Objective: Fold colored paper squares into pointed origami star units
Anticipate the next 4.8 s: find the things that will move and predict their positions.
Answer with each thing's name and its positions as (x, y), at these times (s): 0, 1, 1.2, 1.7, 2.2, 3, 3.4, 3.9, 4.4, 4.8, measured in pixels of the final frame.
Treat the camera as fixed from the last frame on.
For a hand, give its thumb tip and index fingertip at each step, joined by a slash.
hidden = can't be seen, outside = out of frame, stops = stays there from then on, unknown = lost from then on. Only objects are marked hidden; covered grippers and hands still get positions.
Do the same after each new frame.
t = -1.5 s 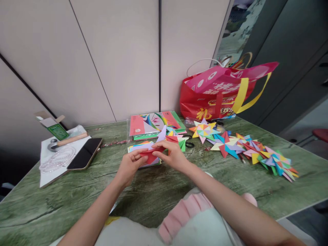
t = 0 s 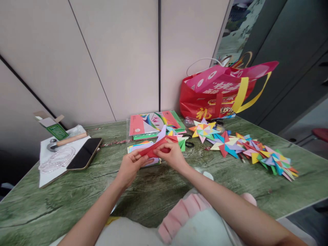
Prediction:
red paper square: (152, 150) (150, 148) (150, 147) (150, 148) (147, 145) (147, 143) (148, 144) (152, 163) (152, 165) (146, 167)
left hand: (150, 156)/(150, 149) (149, 157)/(151, 153) (149, 157)/(151, 152) (150, 158)/(153, 152) (149, 156)/(149, 154) (148, 154)/(148, 154) (147, 154)/(145, 155) (150, 165)/(151, 159) (148, 155)/(149, 156) (144, 153)/(147, 154)
right hand: (154, 150)/(155, 152) (153, 154)/(155, 151) (153, 154)/(155, 149) (153, 155)/(155, 150) (154, 152)/(157, 147) (153, 154)/(163, 138) (154, 155)/(161, 139) (157, 152)/(155, 135) (157, 151)/(152, 148) (153, 159)/(147, 154)

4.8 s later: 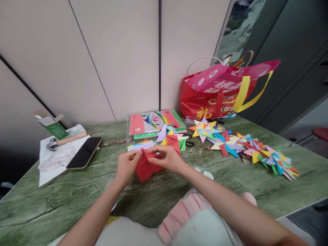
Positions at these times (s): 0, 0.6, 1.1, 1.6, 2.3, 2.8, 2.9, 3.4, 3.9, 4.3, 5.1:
red paper square: (147, 167) (151, 169) (151, 171) (151, 171) (151, 172) (151, 175) (151, 175) (154, 173) (154, 174) (154, 174) (153, 177)
left hand: (144, 152)/(147, 153) (150, 156)/(150, 156) (152, 158)/(151, 158) (152, 160)/(151, 159) (152, 161)/(151, 160) (153, 164)/(150, 165) (154, 164)/(150, 166) (154, 162)/(151, 167) (154, 163)/(150, 169) (153, 163)/(150, 169) (153, 165)/(151, 170)
right hand: (153, 158)/(147, 154) (152, 155)/(153, 153) (151, 160)/(154, 153) (151, 161)/(154, 154) (150, 162)/(153, 155) (150, 156)/(149, 157) (151, 156)/(149, 157) (151, 154)/(150, 155) (150, 154)/(150, 157) (149, 155)/(153, 154) (150, 160)/(147, 158)

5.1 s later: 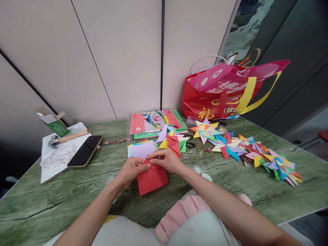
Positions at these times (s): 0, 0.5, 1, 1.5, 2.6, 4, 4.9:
right hand: (150, 161)/(146, 159) (148, 162)/(147, 160) (148, 164)/(148, 154) (149, 158)/(149, 160) (149, 160)/(150, 161) (148, 159)/(149, 160) (145, 164)/(151, 166)

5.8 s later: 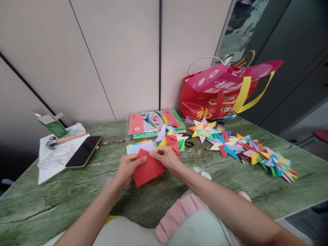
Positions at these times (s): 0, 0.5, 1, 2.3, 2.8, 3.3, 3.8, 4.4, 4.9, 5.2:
red paper square: (149, 169) (147, 165) (152, 172) (152, 167) (152, 171) (152, 171) (148, 148) (147, 145) (149, 139) (150, 141)
left hand: (148, 158)/(147, 160) (147, 156)/(146, 158) (152, 160)/(149, 168) (149, 157)/(148, 157) (148, 157)/(148, 153) (147, 157)/(148, 153) (144, 153)/(139, 142) (146, 156)/(146, 150) stops
right hand: (149, 153)/(152, 157) (151, 151)/(153, 155) (148, 154)/(149, 157) (151, 153)/(151, 149) (151, 156)/(149, 155) (152, 156)/(150, 154) (158, 148)/(154, 148) (153, 152)/(150, 152) (151, 151)/(153, 150) (151, 151)/(154, 151)

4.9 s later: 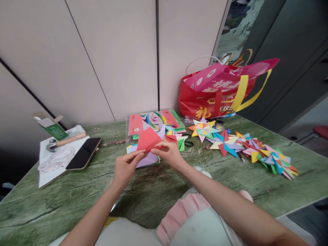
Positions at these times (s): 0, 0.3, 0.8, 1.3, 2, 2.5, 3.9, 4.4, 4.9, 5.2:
red paper square: (148, 140) (150, 142) (149, 142) (150, 142) (149, 143) (148, 146) (147, 145) (147, 146) stops
left hand: (145, 155)/(145, 152) (146, 155)/(146, 150) (145, 154)/(134, 139) (147, 156)/(137, 141) (145, 155)/(147, 152) (148, 158)/(150, 153) (146, 155)/(148, 152) (147, 157)/(148, 155) stops
right hand: (151, 151)/(153, 150) (151, 151)/(154, 152) (152, 151)/(156, 150) (151, 151)/(157, 151) (152, 150)/(155, 150) (150, 154)/(156, 153) (150, 155)/(155, 154) (150, 156)/(155, 153) (150, 158)/(154, 154) (150, 155)/(153, 154)

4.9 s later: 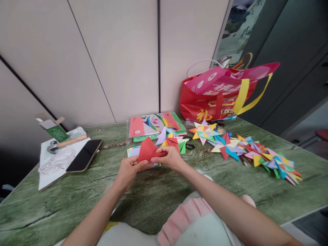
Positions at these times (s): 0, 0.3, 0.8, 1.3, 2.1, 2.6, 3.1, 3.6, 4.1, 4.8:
red paper square: (148, 150) (147, 151) (150, 147) (150, 148) (149, 148) (148, 148) (145, 146) (154, 153) stops
left hand: (150, 161)/(151, 159) (149, 160)/(150, 157) (149, 159)/(150, 156) (148, 159)/(150, 157) (148, 159)/(150, 156) (149, 158)/(150, 155) (147, 157)/(147, 156) (153, 164)/(152, 162) (153, 164)/(148, 155) (148, 159)/(146, 153)
right hand: (151, 161)/(155, 157) (151, 158)/(154, 157) (152, 156)/(157, 146) (152, 155)/(155, 153) (151, 153)/(154, 151) (152, 154)/(156, 144) (161, 143)/(164, 139) (153, 164)/(152, 153) (154, 160)/(153, 149) (154, 159)/(154, 150)

